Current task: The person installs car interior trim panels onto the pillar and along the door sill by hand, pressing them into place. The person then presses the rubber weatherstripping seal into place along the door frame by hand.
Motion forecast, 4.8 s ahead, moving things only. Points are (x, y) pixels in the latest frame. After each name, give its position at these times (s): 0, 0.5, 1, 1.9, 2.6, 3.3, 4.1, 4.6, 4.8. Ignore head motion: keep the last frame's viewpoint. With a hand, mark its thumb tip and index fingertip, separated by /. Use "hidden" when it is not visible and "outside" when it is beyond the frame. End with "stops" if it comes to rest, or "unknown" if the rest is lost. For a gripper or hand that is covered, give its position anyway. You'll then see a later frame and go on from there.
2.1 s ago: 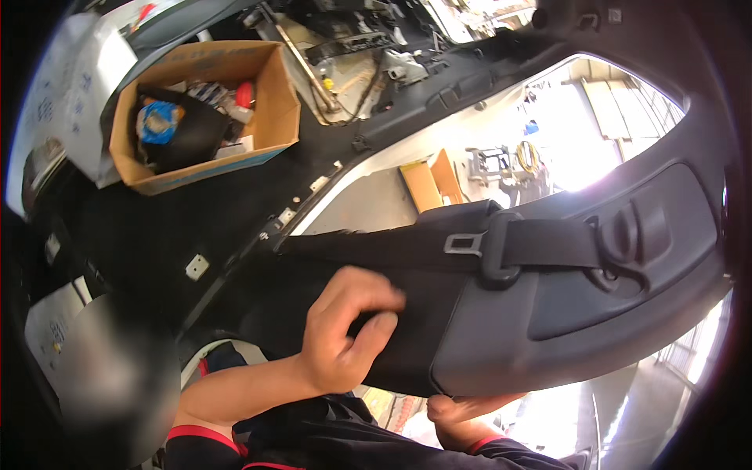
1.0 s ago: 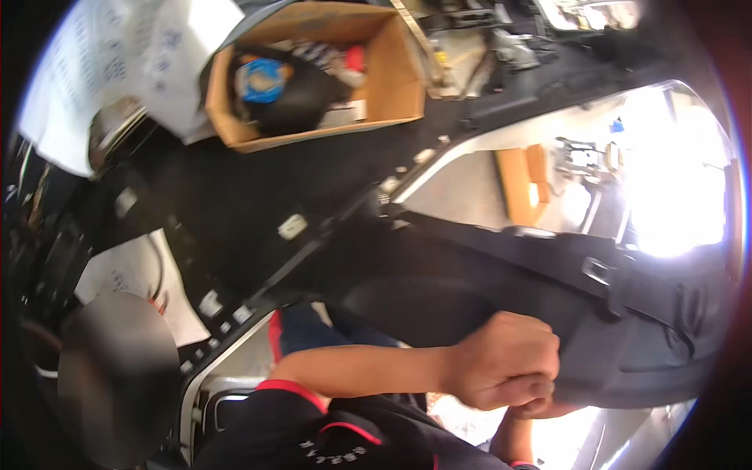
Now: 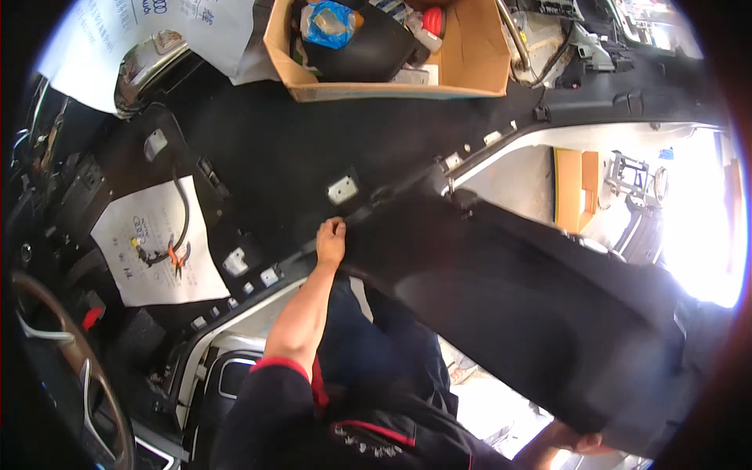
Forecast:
left hand: (338, 221)/(339, 223) (463, 330)/(471, 294) (410, 320)/(373, 264) (533, 282)/(525, 278) (553, 287)/(545, 285) (577, 286)/(572, 283) (629, 227)/(623, 226) (668, 249)/(660, 301) (676, 282)/(661, 361)
right hand: (611, 416)/(647, 393) (534, 422)/(571, 402) (514, 364)/(517, 356) (553, 320)/(552, 316) (599, 269)/(597, 264) (605, 250)/(600, 249) (604, 218)/(593, 219) (600, 178)/(574, 190) (610, 144)/(607, 174)

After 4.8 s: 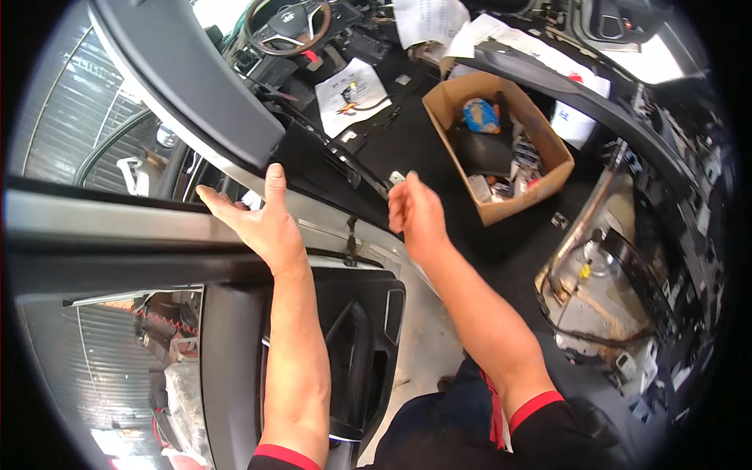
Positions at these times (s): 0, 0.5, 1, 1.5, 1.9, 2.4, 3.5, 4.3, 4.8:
left hand: (275, 169)/(204, 186) (302, 153)/(227, 163) (294, 155)/(227, 168) (264, 174)/(222, 177) (279, 169)/(235, 173) (250, 197)/(223, 200) (222, 185)/(193, 207) (201, 344)/(192, 331) (264, 362)/(248, 339)
right hand: (413, 174)/(393, 196) (316, 79)/(313, 105) (311, 86)/(313, 113) (317, 113)/(324, 137) (297, 140)/(295, 116) (311, 94)/(303, 82) (401, 195)/(397, 190) (377, 176)/(378, 170) (350, 188)/(350, 183)

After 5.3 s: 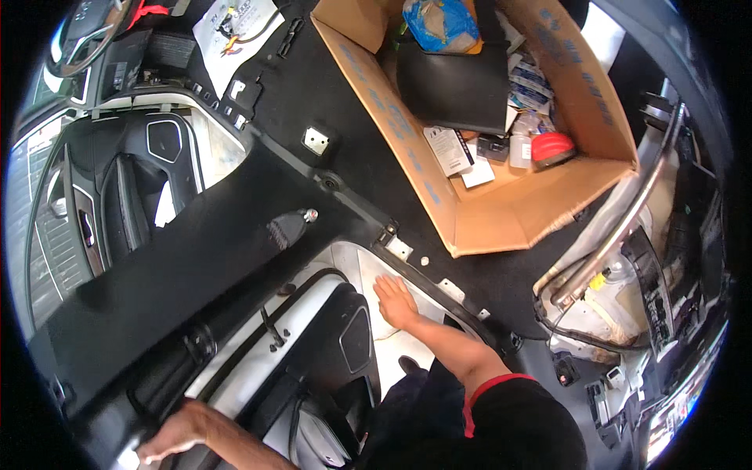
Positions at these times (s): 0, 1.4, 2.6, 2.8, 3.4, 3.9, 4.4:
left hand: (149, 457)/(141, 429) (429, 372)/(433, 364) (472, 420)/(479, 411) (487, 455)/(495, 447) (540, 460)/(543, 455) (563, 460)/(566, 454) (597, 440)/(598, 436)
right hand: (381, 301)/(376, 285) (471, 392)/(472, 381) (466, 450)/(468, 445) (478, 459)/(481, 454) outside (484, 465)/(483, 464) (559, 467)/(559, 466)

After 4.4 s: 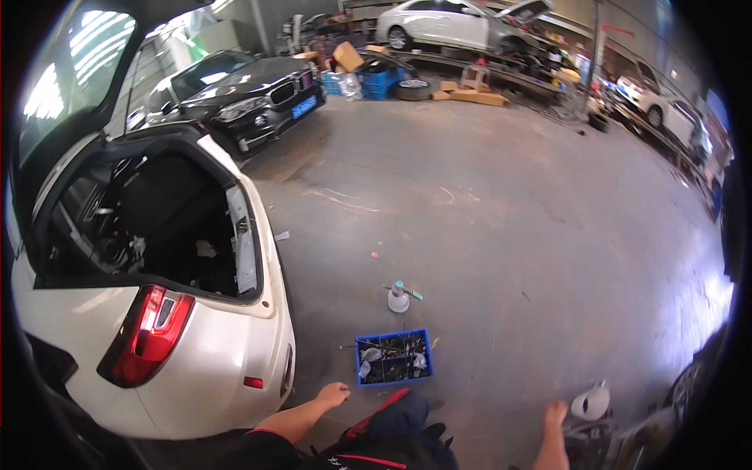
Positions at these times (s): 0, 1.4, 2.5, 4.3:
left hand: (348, 393)/(349, 391) (373, 226)/(373, 230) (249, 163)/(250, 167) (134, 201)/(134, 204)
right hand: (552, 403)/(550, 405) (394, 137)/(392, 139) (259, 133)/(258, 135) (136, 202)/(136, 204)

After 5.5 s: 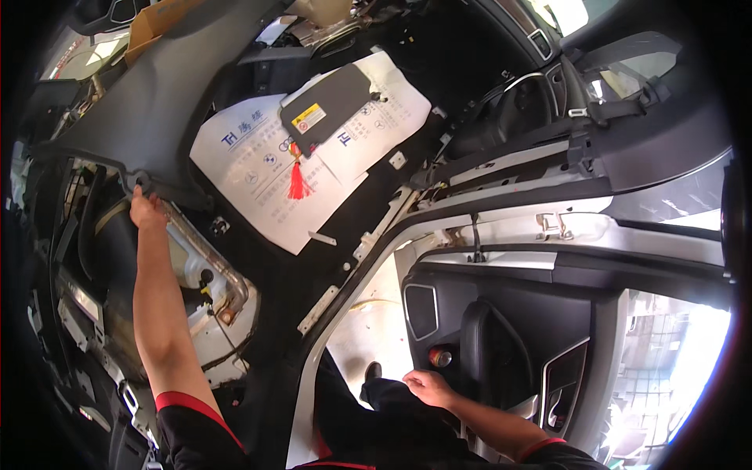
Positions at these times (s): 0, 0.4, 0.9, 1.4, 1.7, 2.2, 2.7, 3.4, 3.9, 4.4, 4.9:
black plastic lower pillar trim panel: (159, 94) (164, 88) (145, 141) outside outside hidden hidden outside outside (580, 442) (604, 384)
left hand: (137, 183)/(145, 189) (120, 180)/(129, 176) (96, 262)/(102, 250) (250, 447)/(254, 432) (338, 437)/(344, 422) (387, 450)/(394, 452) outside outside outside (512, 444)/(515, 439) (528, 407)/(529, 403)
right hand: (407, 382)/(404, 379) (424, 378)/(421, 373) (402, 375)/(399, 367) (380, 320)/(357, 298) (448, 367)/(425, 335) outside outside outside (513, 450)/(510, 445) (544, 395)/(540, 388) (569, 331)/(562, 322)

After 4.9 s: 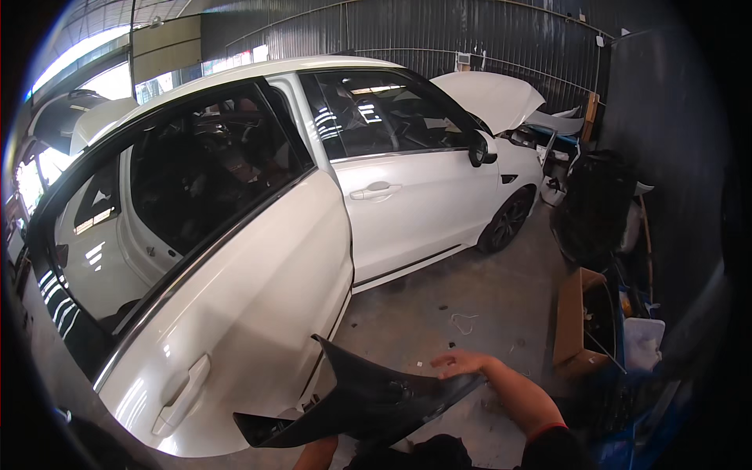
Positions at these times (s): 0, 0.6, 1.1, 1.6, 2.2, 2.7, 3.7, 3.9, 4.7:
black plastic lower pillar trim panel: (376, 402) (386, 378) (371, 401) (373, 381) (457, 319) (464, 302) (449, 183) (444, 175) (398, 151)
white front passenger car door: (414, 188) (402, 181) (408, 188) (483, 215) (532, 211) stops
left hand: (299, 408)/(310, 415) (309, 390)/(320, 392) (318, 412)/(329, 414) (329, 411)/(339, 418) (394, 335)/(402, 346) (416, 311)/(423, 319) (453, 207)/(451, 204) (453, 196)/(450, 191) (395, 231)/(397, 234)
right hand: (438, 375)/(433, 362) (372, 210)/(371, 198) (388, 219)/(382, 208) (497, 263)/(491, 257) (517, 339)/(515, 334) (505, 318)/(502, 316) (452, 197)/(452, 199) (454, 188)/(455, 188) (412, 158)/(411, 157)

